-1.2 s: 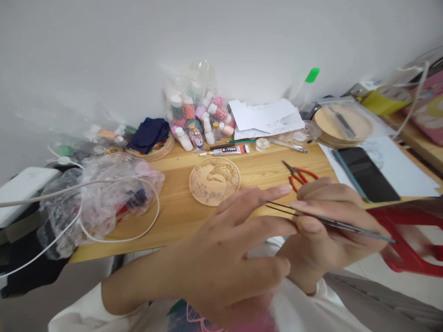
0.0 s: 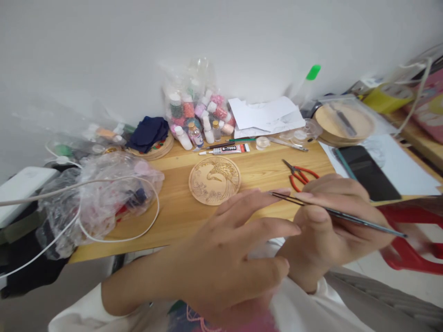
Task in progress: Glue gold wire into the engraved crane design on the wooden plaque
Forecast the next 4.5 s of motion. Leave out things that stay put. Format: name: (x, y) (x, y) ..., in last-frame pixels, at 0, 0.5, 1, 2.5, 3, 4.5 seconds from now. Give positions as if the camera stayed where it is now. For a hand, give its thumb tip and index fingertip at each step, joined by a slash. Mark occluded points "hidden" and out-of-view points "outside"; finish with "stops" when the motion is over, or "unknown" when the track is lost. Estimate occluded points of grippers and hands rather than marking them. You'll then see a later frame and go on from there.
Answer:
black metal tweezers: (336, 213) (330, 215) (330, 212) (354, 209) (350, 209) (335, 211)
left hand: (272, 278)/(278, 271) (279, 278)/(280, 274) (274, 270)/(275, 271) (262, 270)/(279, 264) (266, 261)/(278, 260) (252, 286)/(283, 276)
right hand: (300, 200)/(304, 195) (300, 209)/(299, 200) (302, 200)/(300, 194) (329, 201)/(327, 192) (325, 203)/(324, 191) (305, 201)/(308, 191)

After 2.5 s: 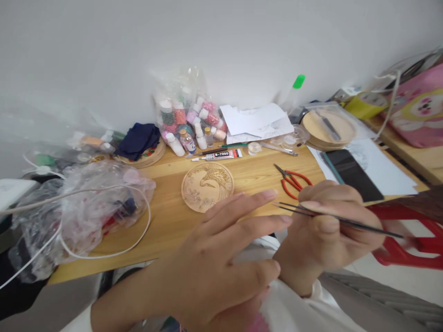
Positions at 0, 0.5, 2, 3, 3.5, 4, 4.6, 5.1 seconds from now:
black metal tweezers: (338, 219) (334, 220) (320, 221) (322, 223) (321, 226) (333, 224) (332, 221) (293, 210)
left hand: (255, 283)/(271, 275) (258, 272)/(270, 271) (241, 308)/(273, 293) (229, 298)/(260, 294) (244, 298)/(278, 283) (240, 285)/(263, 293) (219, 225)/(252, 211) (236, 191)/(249, 197)
right hand: (315, 210)/(313, 203) (311, 212)/(309, 201) (293, 211)/(295, 202) (292, 212)/(296, 202) (289, 212)/(293, 203) (303, 206)/(303, 204) (311, 214)/(313, 201) (270, 200)/(265, 194)

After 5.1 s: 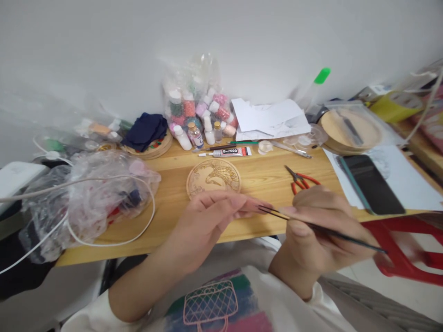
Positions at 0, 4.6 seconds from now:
right hand: (289, 212)/(284, 205) (101, 148)/(93, 154)

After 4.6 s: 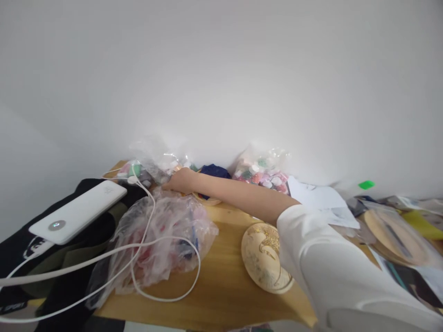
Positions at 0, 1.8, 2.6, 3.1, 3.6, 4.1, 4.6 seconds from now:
clear spool of gold wire: hidden (222, 214) (205, 202) (239, 246) outside outside hidden
length of gold wire: hidden hidden (248, 149) (315, 106) (302, 183) hidden hidden
right hand: (178, 190)/(167, 191) (256, 220)/(248, 204) (336, 178)/(328, 197) outside/(439, 29) (288, 100)/(281, 112) (355, 135)/(336, 169) (375, 294)/(365, 289)

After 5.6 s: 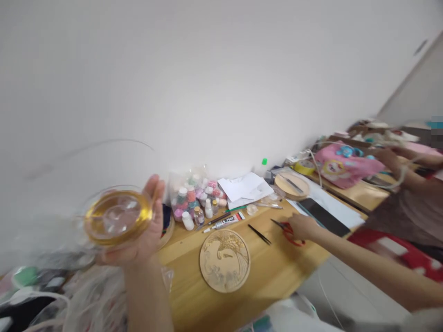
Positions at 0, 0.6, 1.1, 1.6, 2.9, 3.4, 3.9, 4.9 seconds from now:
red-handled scissors: (289, 232) (283, 221) (269, 230) (231, 226) (234, 230) (233, 229) (233, 229) (287, 229)
clear spool of gold wire: (118, 217) (152, 205) (170, 204) (174, 208) hidden hidden hidden (170, 203)
length of gold wire: (104, 142) (137, 138) (176, 142) (189, 143) hidden hidden hidden hidden
left hand: (111, 250)/(130, 187) (143, 235)/(151, 185) (160, 233)/(173, 183) (157, 238)/(186, 185) unknown
right hand: (293, 235)/(290, 231) (288, 227)/(285, 226) (268, 242)/(260, 236) (231, 233)/(229, 241) (229, 236)/(234, 245) unknown

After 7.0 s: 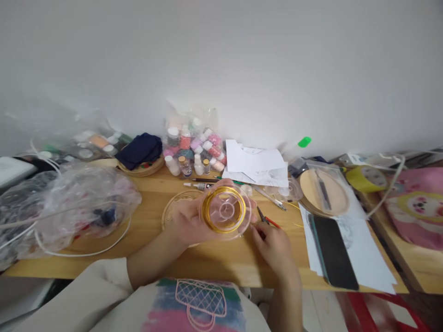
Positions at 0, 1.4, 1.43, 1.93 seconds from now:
clear spool of gold wire: (226, 210) (126, 185) (124, 186) (94, 167)
left hand: (211, 208)/(246, 188) (137, 206)/(118, 166) (134, 207)/(117, 168) (82, 188)/(68, 158)
right hand: (251, 226)/(253, 239) (116, 195)/(144, 162) (113, 197)/(140, 164) (84, 179)/(100, 153)

